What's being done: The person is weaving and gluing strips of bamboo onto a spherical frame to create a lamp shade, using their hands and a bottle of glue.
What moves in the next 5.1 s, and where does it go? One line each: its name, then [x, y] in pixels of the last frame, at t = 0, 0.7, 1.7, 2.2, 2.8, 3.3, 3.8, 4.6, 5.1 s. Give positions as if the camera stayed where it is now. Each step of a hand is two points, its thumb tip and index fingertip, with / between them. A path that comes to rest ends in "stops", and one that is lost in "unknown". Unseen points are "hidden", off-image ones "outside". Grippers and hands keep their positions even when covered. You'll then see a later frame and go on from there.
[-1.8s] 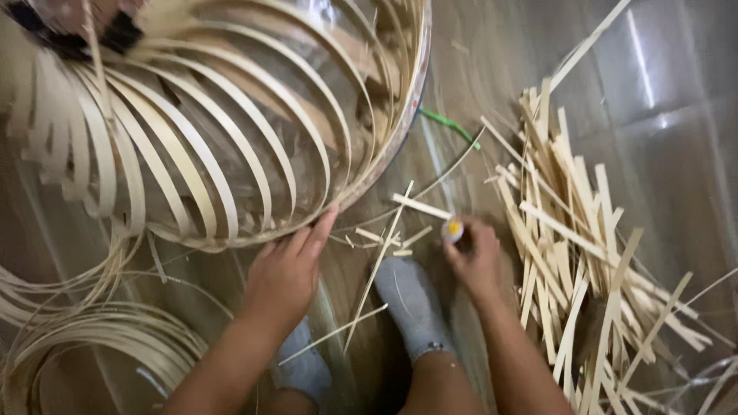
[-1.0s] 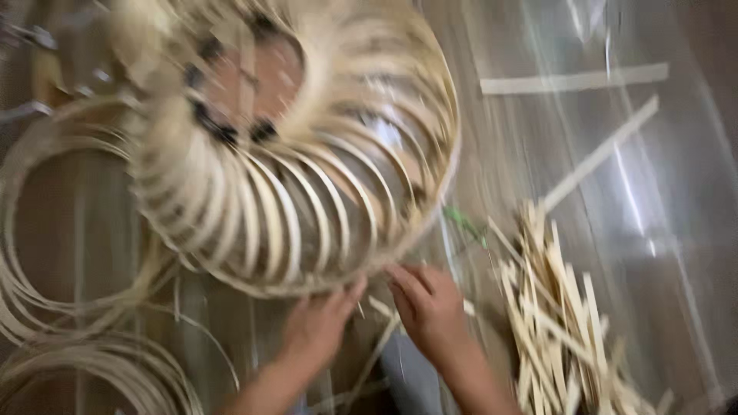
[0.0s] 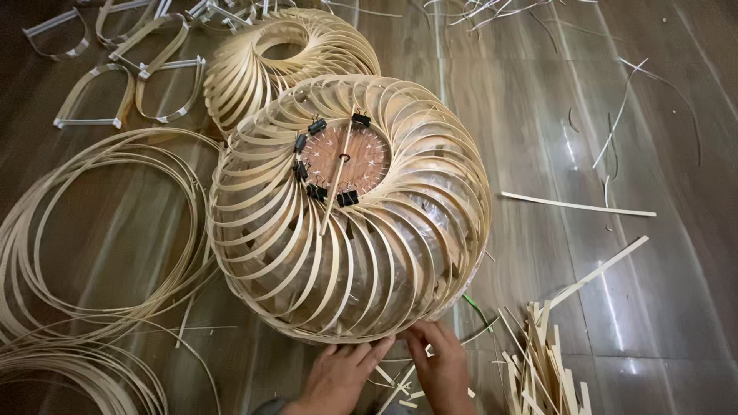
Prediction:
glue bottle with yellow nozzle: hidden hidden hidden hidden [462, 374] [462, 374] [457, 372] [449, 369] [427, 362]
large bamboo lamp shade on round frame with clips: [351, 207] [352, 203] [345, 195] [339, 189] [336, 195] [337, 204] [333, 203] [335, 211] [339, 223]
left hand: [358, 372]/[387, 331] [361, 365]/[393, 331] [360, 364]/[392, 329] [363, 359]/[392, 324] [343, 359]/[367, 324] [352, 348]/[381, 315] [353, 351]/[377, 316] [330, 354]/[355, 316] [330, 349]/[362, 316]
right hand: [407, 334]/[410, 320] [408, 331]/[410, 318] [426, 331]/[423, 319] [427, 321]/[427, 316] [418, 313]/[437, 294] [403, 306]/[441, 287] [423, 339]/[444, 314] [437, 376]/[447, 359] [418, 376]/[432, 350]

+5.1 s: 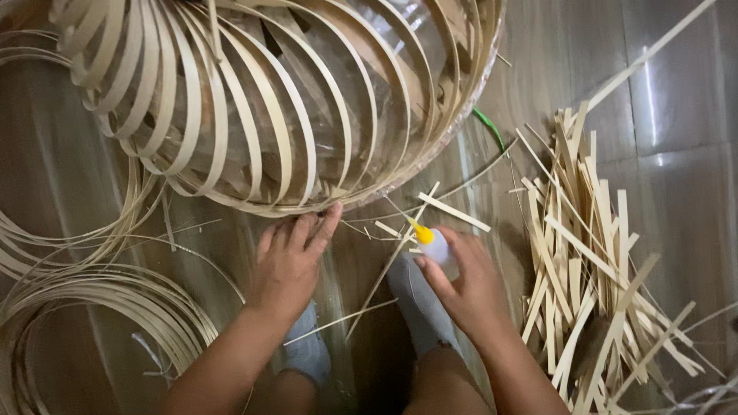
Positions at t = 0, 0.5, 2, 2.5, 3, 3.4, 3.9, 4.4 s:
glue bottle with yellow nozzle: [432, 244] [437, 261] [399, 261] [403, 264] [475, 244] [475, 249] [470, 245] [470, 245]
large bamboo lamp shade on round frame with clips: [283, 81] [282, 89] [295, 126] [298, 129] [296, 75] [298, 63] [300, 56] [280, 59]
left hand: [311, 249]/[338, 207] [314, 250]/[331, 207] [293, 248]/[305, 214] [293, 248]/[308, 214] [293, 251]/[307, 213] [300, 254]/[309, 217] [258, 239]/[253, 223] [227, 230]/[223, 211]
right hand: [421, 262]/[438, 231] [420, 274]/[441, 238] [386, 269]/[402, 241] [391, 271]/[406, 244] [460, 251]/[469, 228] [464, 255]/[476, 234] [439, 309]/[442, 291] [388, 221]/[425, 151]

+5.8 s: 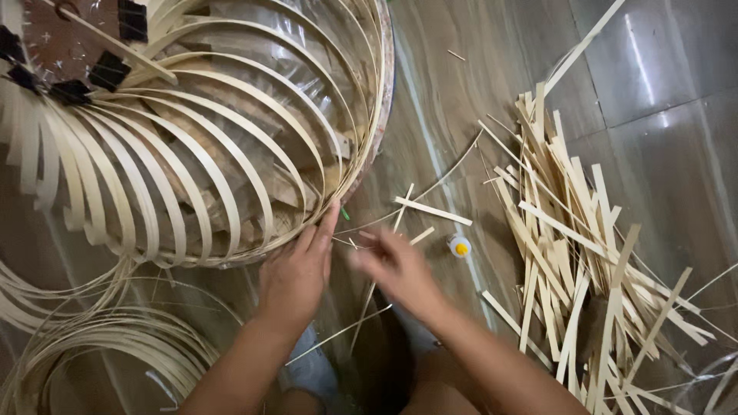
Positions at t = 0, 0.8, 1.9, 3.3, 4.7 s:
glue bottle with yellow nozzle: [460, 247] [502, 181] [449, 200] [399, 104] [438, 182]
large bamboo lamp shade on round frame with clips: [190, 115] [195, 117] [217, 122] [249, 106] [193, 93]
left hand: [328, 244]/[334, 202] [321, 271]/[320, 224] [315, 292]/[322, 255] [369, 230]/[368, 169] [372, 221]/[364, 160]
right hand: [358, 263]/[364, 231] [465, 201]/[501, 177] [434, 205]/[456, 181] [365, 110]/[402, 96] [421, 193]/[436, 167]

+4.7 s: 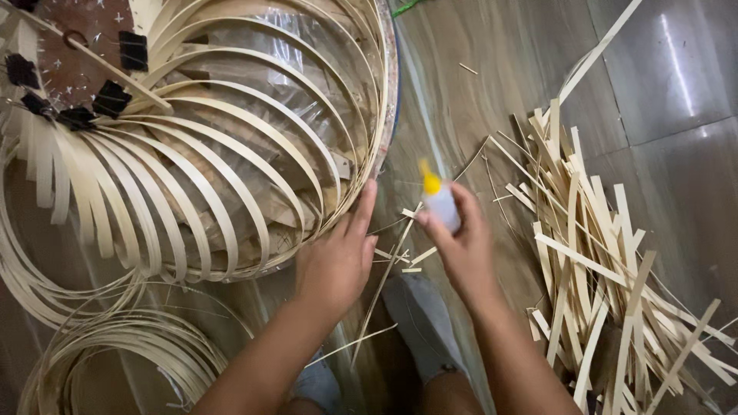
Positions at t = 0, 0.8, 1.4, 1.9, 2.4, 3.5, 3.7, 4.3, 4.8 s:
glue bottle with yellow nozzle: [439, 204] [430, 252] [431, 245] [420, 258] [439, 259] [437, 258] [441, 240] [388, 198] [393, 198]
large bamboo lamp shade on round frame with clips: [196, 127] [229, 158] [229, 158] [229, 158] [229, 174] [207, 185] [205, 187] [193, 177] [199, 180]
left hand: [373, 241]/[366, 182] [340, 300]/[346, 260] [335, 305]/[340, 266] [328, 294]/[331, 250] [325, 279]/[330, 237] [314, 276]/[321, 235] [314, 274]/[320, 234] [320, 280]/[321, 238] [321, 278]/[324, 238]
right hand: [423, 214]/[439, 188] [408, 261]/[437, 230] [409, 253]/[439, 225] [397, 268]/[426, 236] [419, 267]/[444, 238] [426, 271]/[441, 240] [429, 252]/[443, 225] [357, 199]/[376, 191] [363, 196]/[376, 193]

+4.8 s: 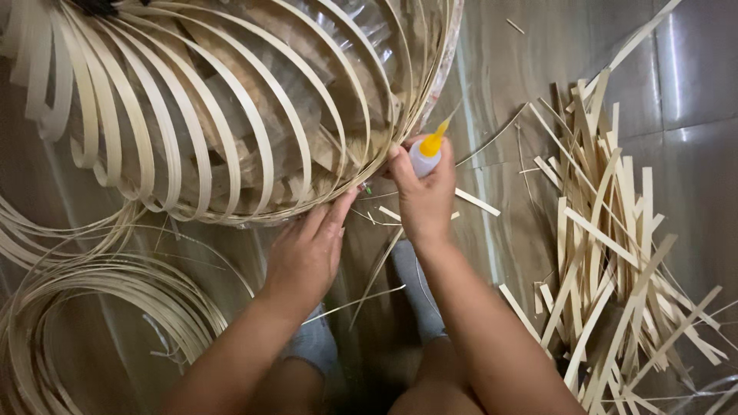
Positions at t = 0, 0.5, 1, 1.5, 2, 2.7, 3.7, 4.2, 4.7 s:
glue bottle with yellow nozzle: [426, 154] [429, 155] [420, 168] [395, 173] [419, 145] [405, 149] [450, 188] [465, 234] [454, 214]
large bamboo lamp shade on round frame with clips: [231, 92] [243, 85] [248, 82] [360, 39] [330, 28] [331, 43] [186, 52] [209, 59] [235, 77]
left hand: [340, 232]/[352, 188] [340, 232]/[351, 185] [341, 229]/[351, 185] [332, 208]/[343, 169] [342, 214]/[350, 162] [346, 211]/[356, 167] [353, 218]/[357, 167] [353, 213]/[359, 162] [355, 205]/[362, 159]
right hand: [394, 148]/[407, 147] [399, 153]/[412, 149] [383, 166]/[407, 159] [362, 173]/[395, 162] [391, 142]/[411, 134] [379, 154]/[399, 147] [426, 194]/[444, 168] [441, 243]/[475, 210] [433, 223]/[465, 185]

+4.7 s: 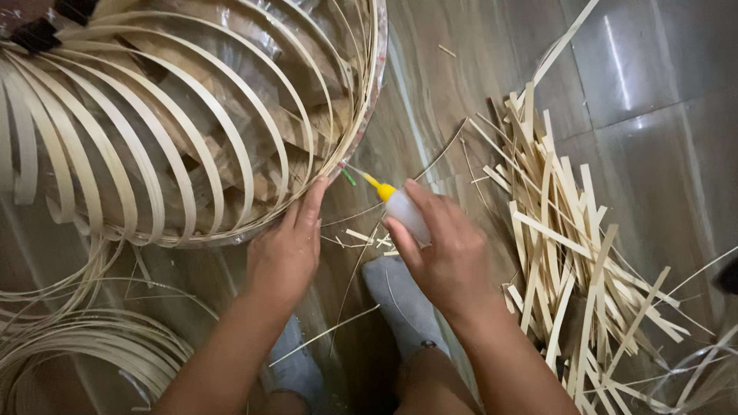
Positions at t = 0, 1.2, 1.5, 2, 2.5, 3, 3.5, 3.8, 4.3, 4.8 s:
glue bottle with yellow nozzle: [405, 213] [438, 220] [434, 223] [432, 221] [439, 217] [435, 212] [434, 210] [429, 206] [375, 144] [372, 133]
large bamboo lamp shade on round frame with clips: [190, 110] [190, 106] [196, 108] [198, 111] [169, 101] [164, 110] [165, 113] [182, 111] [179, 110] [189, 107]
left hand: [319, 221]/[320, 177] [322, 220]/[321, 171] [324, 222]/[322, 172] [321, 217]/[326, 171] [317, 227]/[326, 171] [313, 229]/[313, 171] [312, 227]/[310, 170] [323, 222]/[327, 168] [320, 224]/[318, 170] [324, 239]/[319, 178]
right hand: [389, 224]/[410, 185] [423, 233]/[433, 204] [420, 234]/[431, 206] [416, 236]/[426, 207] [431, 230]/[438, 201] [426, 223]/[436, 197] [428, 220]/[435, 197] [423, 219]/[431, 195] [346, 151]/[365, 130] [344, 140]/[364, 132]

